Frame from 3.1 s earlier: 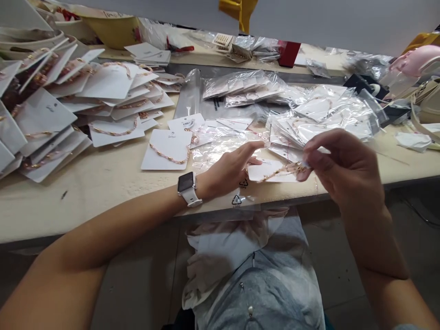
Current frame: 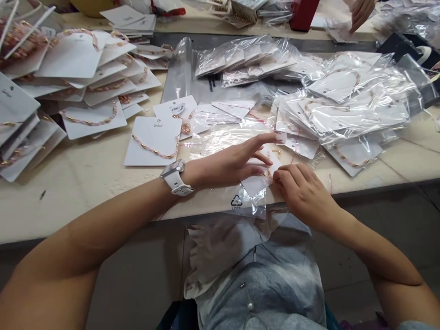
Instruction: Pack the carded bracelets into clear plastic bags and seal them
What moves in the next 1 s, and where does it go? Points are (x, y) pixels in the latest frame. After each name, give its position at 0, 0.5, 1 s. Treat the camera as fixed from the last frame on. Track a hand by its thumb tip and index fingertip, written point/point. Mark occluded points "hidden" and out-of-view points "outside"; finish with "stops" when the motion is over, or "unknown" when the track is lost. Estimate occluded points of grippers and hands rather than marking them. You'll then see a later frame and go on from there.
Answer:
left hand: (261, 170)/(286, 143) (263, 168)/(291, 147) (260, 179)/(300, 187)
right hand: (279, 181)/(274, 181) (288, 188)/(290, 186) (294, 152)/(280, 167)

